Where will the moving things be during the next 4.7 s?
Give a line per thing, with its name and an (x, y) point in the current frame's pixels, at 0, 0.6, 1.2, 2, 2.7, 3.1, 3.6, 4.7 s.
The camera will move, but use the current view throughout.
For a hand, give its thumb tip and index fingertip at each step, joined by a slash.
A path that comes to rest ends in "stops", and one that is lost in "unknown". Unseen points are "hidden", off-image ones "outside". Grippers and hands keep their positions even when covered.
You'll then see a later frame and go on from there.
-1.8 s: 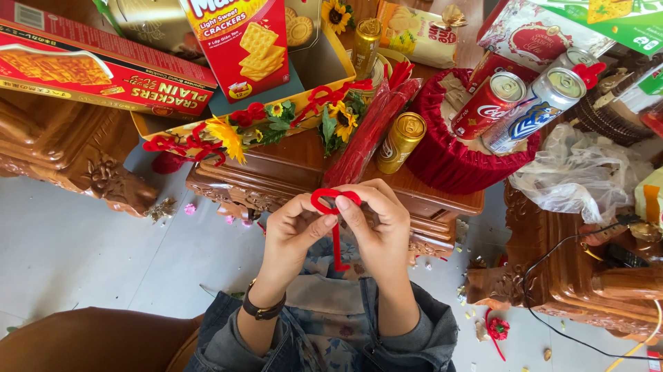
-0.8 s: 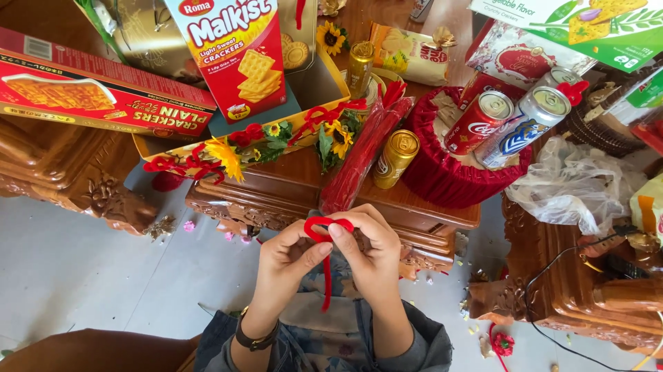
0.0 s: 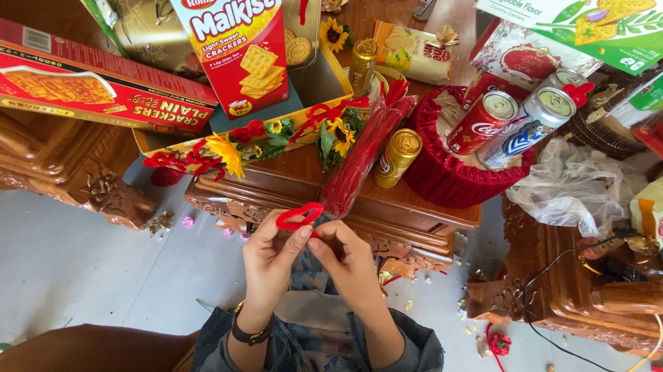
red heart-shaped pipe cleaner: (305, 223) (295, 219) (286, 219) (290, 220) (285, 218) (285, 220) (303, 229) (310, 231)
left hand: (306, 230)/(308, 220) (295, 223)/(300, 221) (284, 221)/(292, 220) (287, 222)/(293, 220) (282, 218)/(288, 215) (282, 221)/(287, 218) (300, 231)/(299, 226) (310, 235)/(307, 236)
right hand: (311, 241)/(311, 242) (311, 246)/(307, 251) (322, 247)/(319, 245) (312, 258)/(312, 263) (307, 257)/(310, 262) (314, 257)/(313, 259) (323, 241)/(321, 236) (325, 232)/(326, 232)

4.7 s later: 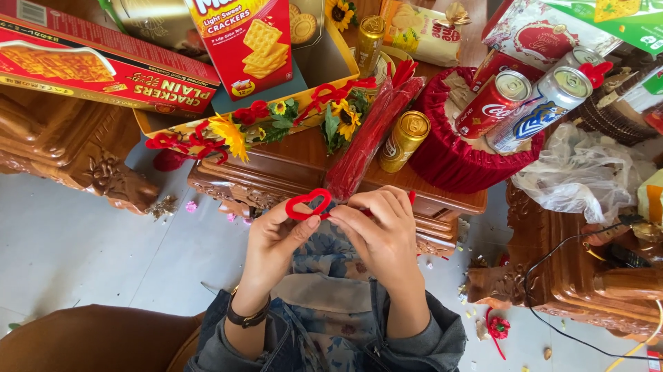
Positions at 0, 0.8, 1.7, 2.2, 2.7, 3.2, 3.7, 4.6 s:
red heart-shaped pipe cleaner: (316, 213) (309, 215) (310, 208) (334, 201) (335, 204) (330, 191) (323, 202) (304, 203)
left hand: (316, 218)/(313, 219) (307, 219)/(316, 217) (302, 207)/(305, 199) (330, 207)/(332, 197) (327, 207)/(328, 199) (328, 198)/(333, 197) (335, 203)/(335, 203) (324, 203)/(322, 207)
right hand: (332, 214)/(333, 214) (335, 241)/(332, 245) (384, 217)/(393, 213) (353, 198)/(361, 177) (355, 203)/(355, 192) (348, 202)/(349, 196) (362, 200)/(360, 194) (348, 202)/(346, 195)

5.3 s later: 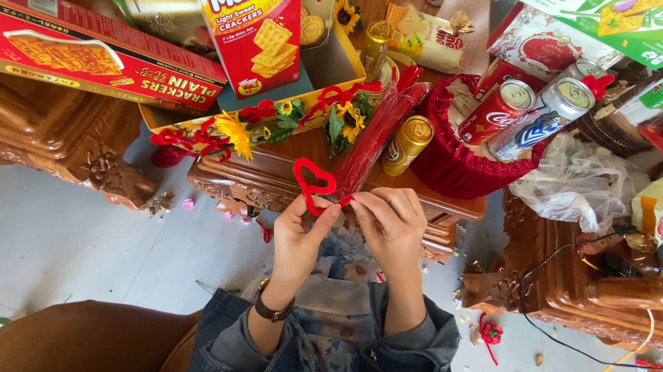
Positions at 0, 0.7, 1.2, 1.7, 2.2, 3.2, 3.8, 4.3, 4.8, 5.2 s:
red heart-shaped pipe cleaner: (313, 202) (314, 207) (314, 203) (313, 202) (314, 204) (315, 213) (313, 223) (312, 221) (306, 223) (332, 184)
left hand: (336, 206)/(331, 209) (339, 208)/(335, 206) (335, 206)/(333, 208) (337, 208)/(335, 216) (334, 219)/(335, 224) (329, 212)/(331, 216) (334, 208)/(331, 214) (328, 203)/(327, 210) (324, 202)/(324, 206) (329, 204)/(329, 197)
right hand: (355, 197)/(353, 197) (351, 205)/(351, 201) (350, 204)/(349, 197) (350, 206)/(340, 208) (343, 211)/(337, 212) (337, 209)/(336, 211) (339, 210)/(339, 210) (334, 211)/(334, 206) (332, 210)/(332, 207) (345, 203)/(348, 202)

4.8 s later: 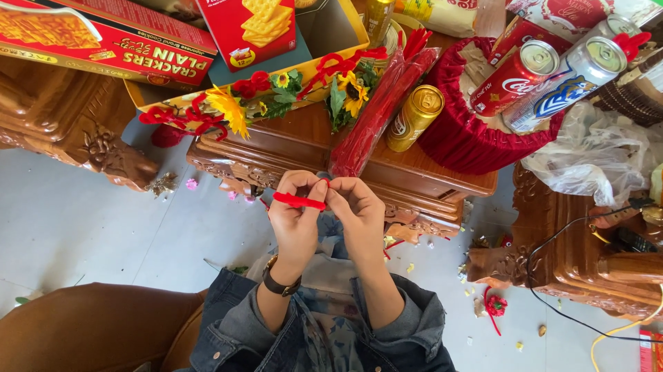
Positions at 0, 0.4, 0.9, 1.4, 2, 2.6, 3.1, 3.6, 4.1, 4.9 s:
red heart-shaped pipe cleaner: (302, 202) (329, 160) (326, 164) (339, 178) (329, 169) (311, 166) (305, 170) (335, 155) (329, 171) (307, 166)
left hand: (321, 180)/(321, 184) (326, 181)/(326, 175) (319, 180)/(322, 177) (329, 186)/(329, 186) (326, 183)/(324, 195) (318, 178)/(319, 191) (324, 179)/(317, 180) (324, 182)/(312, 166) (324, 182)/(323, 176) (314, 177)/(312, 177)
right hand: (329, 188)/(330, 185) (343, 180)/(347, 179) (337, 186)/(347, 171) (336, 198)/(339, 192) (333, 193)/(336, 190) (329, 187)/(332, 183) (331, 184)/(332, 176) (349, 177)/(350, 167) (342, 193)/(344, 180) (344, 186)/(342, 178)

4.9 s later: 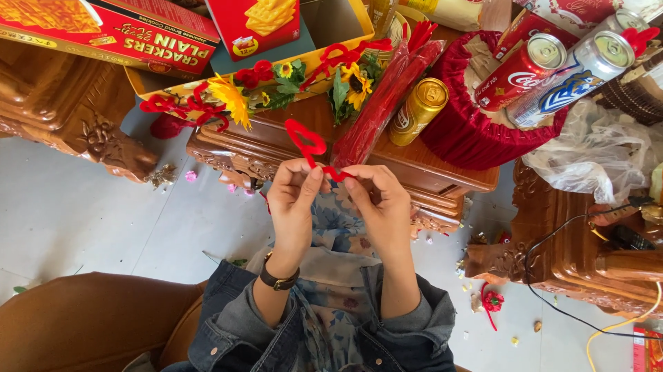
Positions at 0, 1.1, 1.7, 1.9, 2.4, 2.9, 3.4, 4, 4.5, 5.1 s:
red heart-shaped pipe cleaner: (312, 158) (314, 173) (296, 185) (294, 184) (293, 179) (296, 188) (285, 187) (286, 201) (290, 208) (285, 202)
left hand: (319, 170)/(316, 170) (340, 180)/(332, 177) (322, 177)/(318, 174) (318, 176)/(318, 172) (319, 179)/(316, 178) (322, 179)/(321, 182) (317, 182)/(314, 188) (323, 185)/(321, 192) (321, 181)/(322, 186) (316, 177)/(316, 182)
right hand: (349, 180)/(347, 171) (352, 171)/(355, 169) (332, 171)/(333, 172) (337, 168)/(338, 167) (335, 174)/(332, 169) (334, 174)/(332, 175) (329, 176)/(333, 172) (336, 181)/(336, 183) (332, 181)/(327, 183) (327, 183)/(322, 183)

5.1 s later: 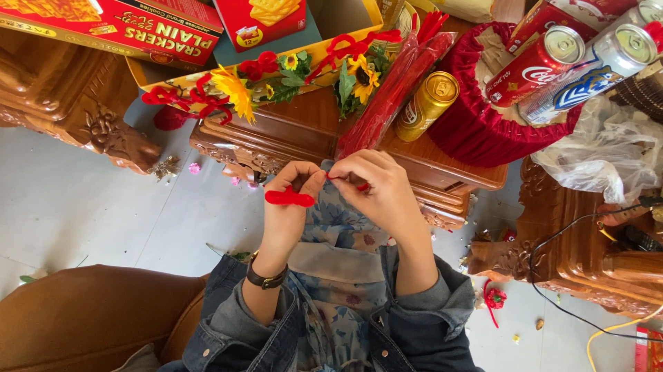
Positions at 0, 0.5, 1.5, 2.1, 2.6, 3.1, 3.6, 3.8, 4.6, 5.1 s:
red heart-shaped pipe cleaner: (291, 197) (300, 196) (297, 205) (294, 203) (292, 197) (322, 167) (311, 157) (320, 160) (330, 161) (320, 164)
left hand: (323, 172)/(323, 177) (331, 170)/(329, 173) (315, 168)/(316, 171) (311, 167)/(311, 169) (324, 168)/(322, 163) (327, 177)/(320, 163) (309, 167)/(313, 172) (313, 171)/(315, 180) (325, 171)/(322, 169) (330, 177)/(325, 160)
right hand: (334, 178)/(330, 179) (342, 172)/(339, 171) (324, 172)/(329, 165) (315, 184)/(324, 168) (339, 170)/(343, 161) (348, 162)/(350, 159) (341, 166)/(346, 160) (332, 167)/(335, 162) (336, 169)/(338, 162) (332, 168)/(333, 163)

